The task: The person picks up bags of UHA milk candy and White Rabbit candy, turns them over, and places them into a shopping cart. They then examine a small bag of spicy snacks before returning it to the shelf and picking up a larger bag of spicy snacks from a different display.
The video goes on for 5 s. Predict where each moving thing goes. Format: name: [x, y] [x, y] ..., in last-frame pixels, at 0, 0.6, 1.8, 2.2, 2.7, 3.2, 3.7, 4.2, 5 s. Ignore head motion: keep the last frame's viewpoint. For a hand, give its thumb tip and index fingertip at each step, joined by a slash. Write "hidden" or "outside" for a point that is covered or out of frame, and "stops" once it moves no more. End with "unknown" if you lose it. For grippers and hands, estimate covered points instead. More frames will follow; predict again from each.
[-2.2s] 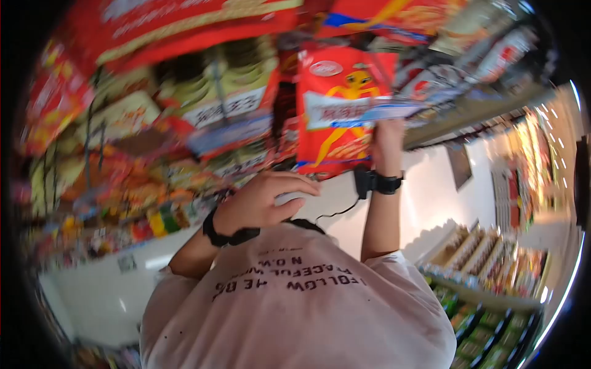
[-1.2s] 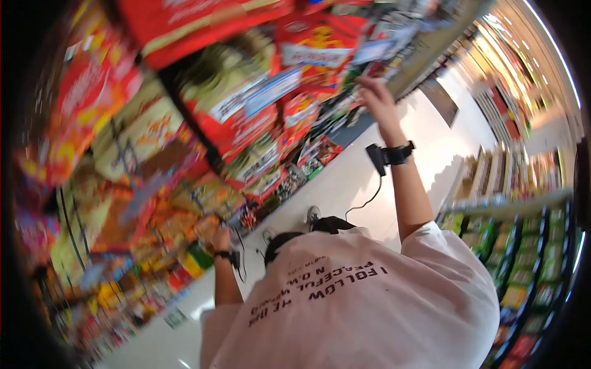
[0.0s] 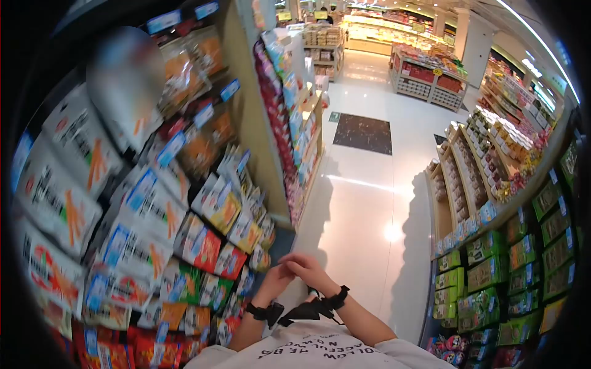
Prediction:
large white spicy snack bag: hidden [301, 50] [291, 48] [300, 48] [317, 50] [318, 44] [322, 37] [328, 34] [326, 32]
left hand: [294, 273]/[297, 267] [346, 113]/[346, 103] [298, 48]/[295, 52] [307, 41]/[312, 49] [319, 36]/[315, 39] [320, 35]/[312, 37] [332, 49]/[322, 52] stops
right hand: [290, 260]/[283, 258] [355, 111]/[351, 111] [310, 63]/[302, 56] [318, 57]/[311, 52] [325, 49]/[312, 50] [328, 44]/[319, 43] [327, 39]/[321, 41] [332, 39]/[328, 42] [338, 44]/[331, 43]

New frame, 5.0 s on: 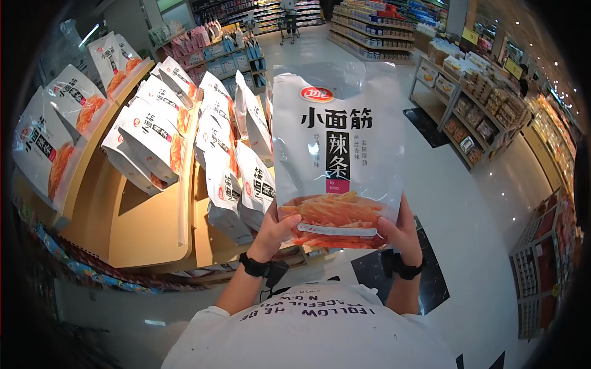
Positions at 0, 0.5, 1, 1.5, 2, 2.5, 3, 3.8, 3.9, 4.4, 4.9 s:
large white spicy snack bag: [337, 155] [386, 123] [440, 184] [352, 178] [310, 180] [301, 173] [182, 206] [126, 207] [128, 206] [136, 202] [138, 208]
left hand: [299, 218]/[302, 193] [342, 199]/[317, 159] [380, 267]/[402, 229] [271, 242]/[250, 195] [268, 256]/[272, 229] [259, 251]/[260, 226] [181, 275]/[182, 249] [148, 255]/[125, 249] [152, 253]/[129, 249] [162, 251]/[138, 249] [170, 261]/[152, 264]
right hand: [382, 220]/[386, 186] [393, 221]/[427, 183] [426, 231]/[401, 208] [375, 220]/[360, 209] [364, 206]/[361, 186] [369, 228]/[357, 206] [237, 246]/[244, 210] [152, 202]/[151, 192] [151, 201]/[153, 192] [158, 196]/[162, 184] [213, 277]/[208, 274]

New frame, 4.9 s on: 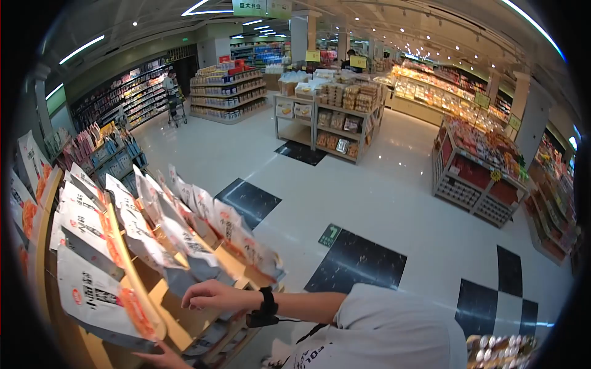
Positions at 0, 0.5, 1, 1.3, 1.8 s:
left hand: [155, 339]/[141, 351] [313, 221]/[312, 216] [301, 182]/[297, 183] [268, 168]/[264, 170] [220, 157]/[216, 159]
right hand: [196, 303]/[191, 306] [343, 219]/[338, 223] [320, 152]/[318, 156] [299, 133]/[297, 137] [228, 124]/[227, 127]

